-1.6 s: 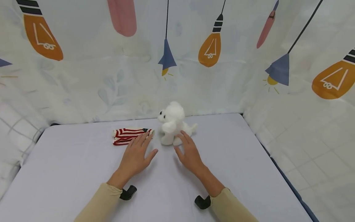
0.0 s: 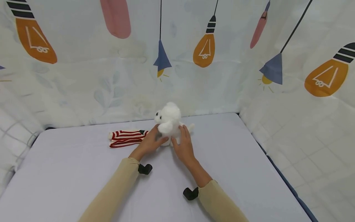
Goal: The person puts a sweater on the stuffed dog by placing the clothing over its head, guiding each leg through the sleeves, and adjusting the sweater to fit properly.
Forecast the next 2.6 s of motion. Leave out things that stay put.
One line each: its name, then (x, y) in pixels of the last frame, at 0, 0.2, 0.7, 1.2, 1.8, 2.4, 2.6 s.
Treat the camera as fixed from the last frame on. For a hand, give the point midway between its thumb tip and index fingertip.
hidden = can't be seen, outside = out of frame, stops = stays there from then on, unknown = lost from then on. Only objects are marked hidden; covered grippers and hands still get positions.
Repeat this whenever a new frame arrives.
left hand: (159, 131) (160, 132) (161, 132) (160, 136) (156, 134) (154, 136) (153, 136)

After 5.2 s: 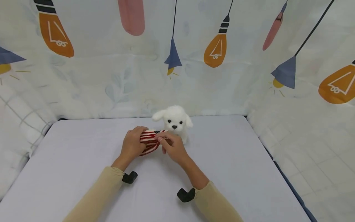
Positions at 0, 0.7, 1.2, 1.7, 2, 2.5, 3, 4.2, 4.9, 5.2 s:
red and white striped sweater: (150, 141) (154, 143) (156, 149) (157, 150) (155, 154) (155, 151) (157, 151) (172, 139) (175, 126) (177, 122)
left hand: (139, 136) (145, 138) (148, 141) (151, 156) (146, 151) (146, 145) (146, 141) (161, 131) (165, 118) (168, 113)
right hand: (150, 140) (155, 137) (149, 142) (154, 145) (153, 147) (153, 151) (155, 146) (174, 130) (173, 119) (175, 110)

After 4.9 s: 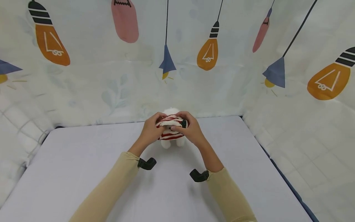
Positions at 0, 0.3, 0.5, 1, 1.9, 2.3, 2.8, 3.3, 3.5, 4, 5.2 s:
red and white striped sweater: (171, 128) (173, 125) (173, 124) (173, 123) (169, 128) (169, 133) (169, 135) (167, 136) (167, 138) (170, 136) (170, 128)
left hand: (161, 121) (164, 115) (167, 114) (162, 110) (155, 116) (156, 121) (156, 121) (156, 124) (156, 126) (156, 130) (159, 134)
right hand: (169, 121) (170, 113) (170, 112) (173, 108) (170, 115) (171, 121) (172, 123) (171, 126) (170, 128) (172, 134) (170, 136)

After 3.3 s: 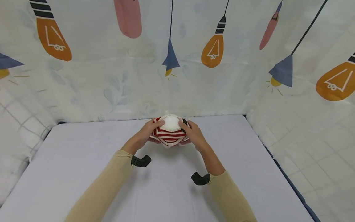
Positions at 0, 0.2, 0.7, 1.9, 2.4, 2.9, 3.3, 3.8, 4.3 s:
white stuffed dog: (171, 128) (170, 128) (173, 129) (172, 130) (172, 130) (172, 132) (173, 132) (173, 137) (173, 142)
red and white striped sweater: (170, 134) (170, 136) (172, 134) (173, 126) (172, 124) (174, 126) (173, 125) (174, 126) (172, 131)
left hand: (159, 122) (159, 124) (159, 129) (162, 132) (155, 121) (158, 124) (158, 125) (159, 127) (161, 135)
right hand: (173, 124) (173, 127) (175, 132) (172, 135) (176, 125) (178, 127) (177, 124) (177, 124) (176, 133)

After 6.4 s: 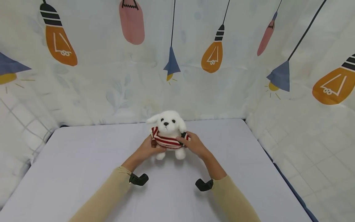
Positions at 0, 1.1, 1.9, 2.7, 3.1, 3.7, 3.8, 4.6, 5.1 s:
red and white striped sweater: (169, 141) (170, 132) (171, 128) (167, 129) (169, 134) (171, 134) (171, 135) (176, 136) (173, 134)
left hand: (159, 141) (155, 133) (154, 133) (153, 133) (157, 137) (158, 141) (159, 142) (160, 139) (154, 138)
right hand: (171, 138) (176, 132) (166, 142) (159, 139) (162, 139) (164, 143) (165, 144) (173, 140) (179, 139)

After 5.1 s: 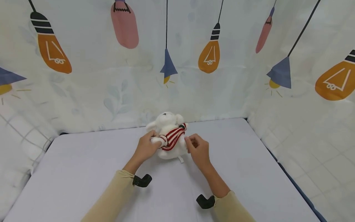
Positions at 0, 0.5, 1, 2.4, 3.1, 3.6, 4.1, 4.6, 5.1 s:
white stuffed dog: (169, 136) (167, 137) (162, 139) (162, 145) stops
red and white striped sweater: (172, 138) (166, 136) (160, 132) (166, 140) (167, 139) (167, 140) (167, 143) (161, 144) (163, 144)
left hand: (152, 142) (145, 142) (140, 146) (154, 145) (155, 144) (162, 148) (161, 150) (158, 150) (154, 153)
right hand: (178, 142) (176, 137) (166, 137) (164, 146) (162, 147) (168, 144) (166, 150) (162, 153) (164, 148)

